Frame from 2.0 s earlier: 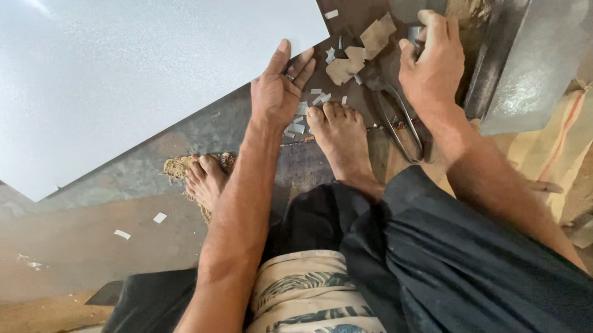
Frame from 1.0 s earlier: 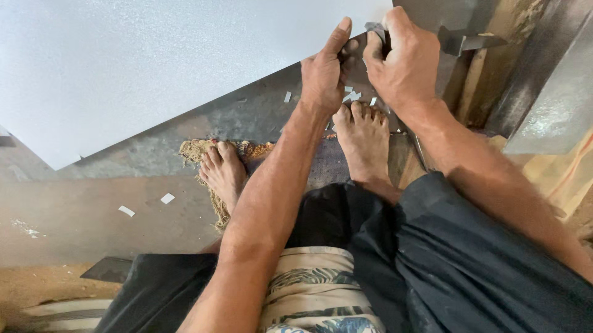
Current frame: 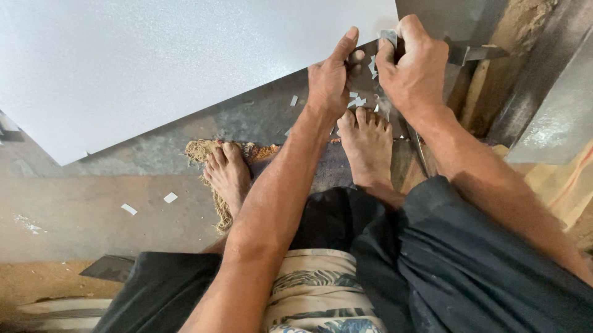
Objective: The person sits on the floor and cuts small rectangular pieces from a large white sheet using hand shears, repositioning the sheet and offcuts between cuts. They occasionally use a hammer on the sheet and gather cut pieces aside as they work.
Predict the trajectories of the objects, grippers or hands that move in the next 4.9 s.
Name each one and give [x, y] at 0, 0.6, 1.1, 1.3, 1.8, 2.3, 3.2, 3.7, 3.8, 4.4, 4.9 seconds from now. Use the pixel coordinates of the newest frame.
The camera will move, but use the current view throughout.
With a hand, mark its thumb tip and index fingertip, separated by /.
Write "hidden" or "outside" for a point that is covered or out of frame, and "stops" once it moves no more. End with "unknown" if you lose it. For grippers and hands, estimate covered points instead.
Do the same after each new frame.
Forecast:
large white metal sheet: [158, 56] [172, 54] [168, 52] [174, 47] [197, 34] [196, 45] [191, 51] [194, 52] [194, 53] [190, 90] [268, 102]
large hand shears: [415, 141] [415, 141] [415, 141] [415, 141] [414, 98] [429, 81] [409, 70] [411, 74] [412, 75] [419, 104] [359, 93]
notched metal template: [386, 51] [411, 57] [362, 73] [368, 65] stops
left hand: [351, 36]/[356, 46] [359, 28]/[359, 36] [354, 32]/[353, 56] [350, 36]/[355, 44] [368, 20]/[377, 21] [375, 12]/[382, 10] [375, 11]/[386, 12] [373, 11]/[385, 11] [375, 12]/[384, 12] [262, 96]/[271, 97] [247, 109]/[262, 108]
right hand: [389, 41]/[401, 45] [429, 33]/[432, 38] [370, 60]/[379, 56] [409, 93]/[433, 75] [420, 152]/[428, 144] [417, 152]/[416, 111] [399, 126]/[408, 80] [401, 125]/[403, 91] [401, 126]/[402, 92] [482, 136]/[453, 105] [423, 101]/[386, 87]

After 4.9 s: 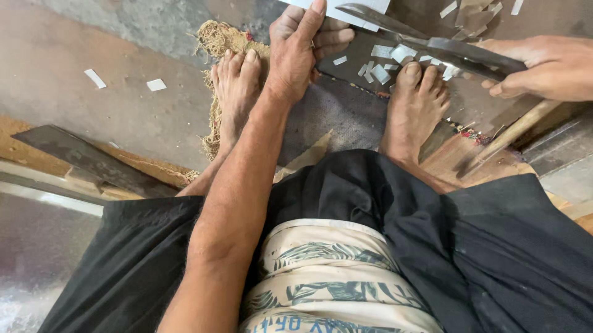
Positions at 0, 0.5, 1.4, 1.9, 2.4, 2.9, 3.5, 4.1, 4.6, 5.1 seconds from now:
large white metal sheet: [343, 9] [342, 5] outside outside outside outside hidden hidden hidden outside
large hand shears: [440, 48] [443, 43] [448, 54] [484, 113] stops
left hand: [315, 6]/[329, 14] [312, 4]/[326, 12] [329, 3]/[332, 29] outside/[457, 21] outside/[456, 13] outside/[468, 10] [270, 5]/outside outside unknown
right hand: [499, 89]/[465, 55] [481, 84]/[460, 67] [492, 88]/[482, 62] [498, 122]/[513, 102] [532, 12]/[520, 14] [474, 40]/[489, 39] outside unknown

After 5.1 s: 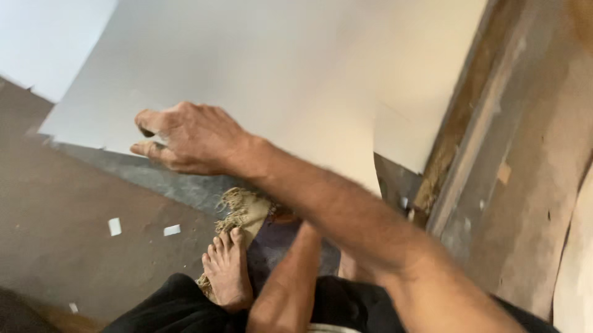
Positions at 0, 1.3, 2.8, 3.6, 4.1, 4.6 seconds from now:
large white metal sheet: [250, 79] [342, 95] [257, 113] [261, 117] [266, 115] [268, 116]
notched metal template: hidden [370, 180] [368, 186] [361, 188] [358, 189] [377, 194]
left hand: [329, 176]/[320, 167] [354, 169]/[354, 175] [346, 170]/[346, 171] [345, 164]/[344, 176] stops
right hand: [159, 140]/[173, 133] [367, 195]/[373, 181] [372, 175]/[377, 179] [370, 174]/[376, 174] [366, 176]/[372, 178] [385, 176]/[388, 178]

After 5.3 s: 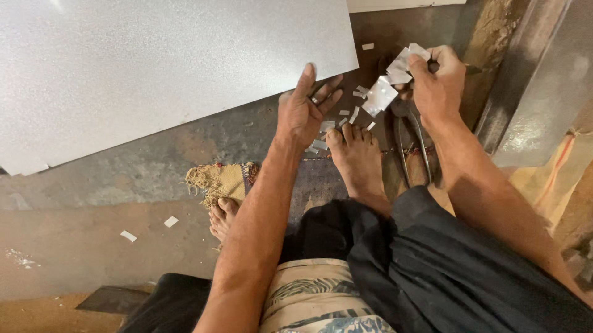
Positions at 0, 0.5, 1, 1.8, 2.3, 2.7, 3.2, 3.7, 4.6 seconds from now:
large white metal sheet: [153, 67] [167, 67] [162, 73] [143, 63] outside outside [180, 31] [182, 49] [185, 53]
large hand shears: [406, 120] [406, 120] [406, 120] [406, 120] [410, 99] [413, 85] [416, 72] [392, 59] [390, 61]
notched metal template: [392, 81] [411, 67] [369, 55] hidden hidden hidden hidden hidden hidden
left hand: [310, 71]/[320, 77] [319, 71]/[325, 76] [314, 70]/[324, 69] [315, 62]/[321, 60] [315, 92]/[310, 37] [351, 47]/[344, 7] [358, 13]/[375, 13] [362, 15]/[379, 20] [362, 17]/[378, 22]
right hand: [416, 59]/[426, 55] [379, 88]/[371, 78] [367, 62]/[362, 56] [344, 110]/[345, 108] [308, 134]/[307, 111] [317, 135]/[316, 122] [404, 150]/[404, 107] [382, 119]/[381, 93] [383, 117]/[387, 82]

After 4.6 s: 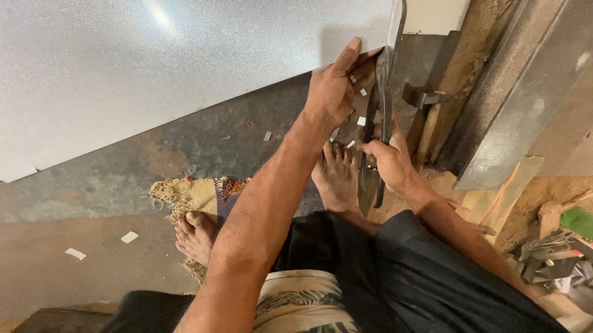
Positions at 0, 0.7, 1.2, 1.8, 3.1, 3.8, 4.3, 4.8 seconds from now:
large white metal sheet: [162, 63] [122, 100] [168, 137] [204, 143] [137, 130] [151, 98] [145, 92] [142, 85]
large hand shears: [383, 102] [376, 158] [332, 128] [320, 130] [346, 141] [381, 139] stops
left hand: [354, 46]/[367, 52] [272, 105]/[283, 103] [218, 147]/[229, 148] [214, 152]/[225, 152] [293, 116]/[296, 115] [303, 110]/[293, 106] [305, 94]/[309, 86] [307, 97]/[312, 87]
right hand: [367, 144]/[372, 110] [402, 198]/[389, 180] [378, 147]/[359, 131] [368, 152]/[340, 124] [351, 170]/[359, 167] [361, 101]/[363, 96] [343, 90]/[351, 85] [376, 110]/[380, 103]

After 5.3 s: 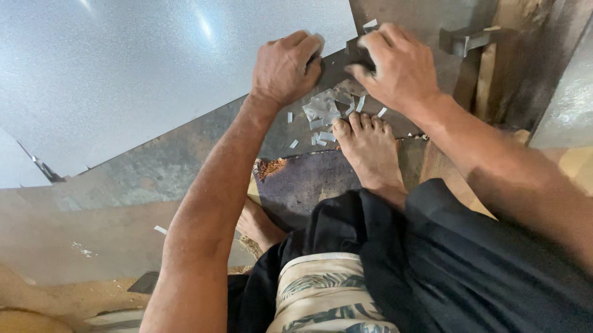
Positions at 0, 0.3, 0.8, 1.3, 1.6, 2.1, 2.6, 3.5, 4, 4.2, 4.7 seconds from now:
large white metal sheet: [153, 67] [145, 65] [147, 73] [136, 70] [136, 70] [136, 70] [136, 70] [136, 70] [136, 70] [136, 70] outside
wooden-handled hammer: [485, 72] [485, 72] [485, 72] [483, 64] [433, 53] [426, 52] [414, 61] [360, 65] [448, 18] [460, 21] [460, 21]
left hand: [316, 59]/[316, 47] [317, 53]/[314, 41] [317, 56]/[312, 50] [316, 49]/[310, 39] [314, 60]/[311, 52] [311, 57]/[311, 45] [312, 61]/[311, 53] [268, 16]/[282, 25] [327, 74]/[320, 42] [336, 99]/[340, 78] [279, 99]/[282, 91]
right hand: [357, 70]/[371, 52] [358, 38]/[362, 33] [462, 69]/[481, 48] [479, 99]/[500, 90] [442, 80]/[457, 65] [424, 81]/[441, 69] [415, 85]/[434, 71] [376, 88]/[372, 64] [449, 48]/[463, 16] [369, 23]/[367, 3] outside

